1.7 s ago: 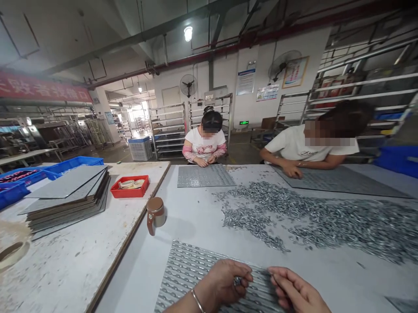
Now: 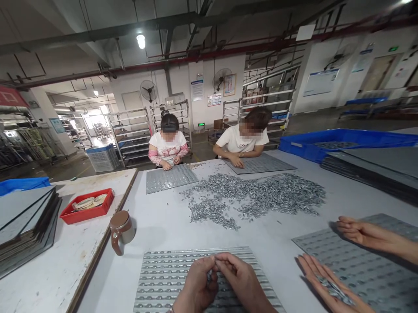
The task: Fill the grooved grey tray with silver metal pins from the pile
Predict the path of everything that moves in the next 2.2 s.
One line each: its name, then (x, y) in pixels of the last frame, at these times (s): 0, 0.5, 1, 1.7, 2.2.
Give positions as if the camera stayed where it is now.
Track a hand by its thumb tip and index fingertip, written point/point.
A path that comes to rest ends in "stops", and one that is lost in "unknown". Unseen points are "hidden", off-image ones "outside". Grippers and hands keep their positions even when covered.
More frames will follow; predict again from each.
handful of silver metal pins: (210, 276) (200, 270) (201, 270) (213, 280) (207, 279)
left hand: (213, 256)/(212, 261) (203, 256)/(205, 253) (203, 254)/(206, 256) (211, 250)/(220, 267) (211, 262)/(213, 265)
right hand: (216, 260)/(213, 261) (235, 261)/(234, 266) (231, 266)/(229, 272) (219, 269)/(214, 273) (226, 264)/(224, 272)

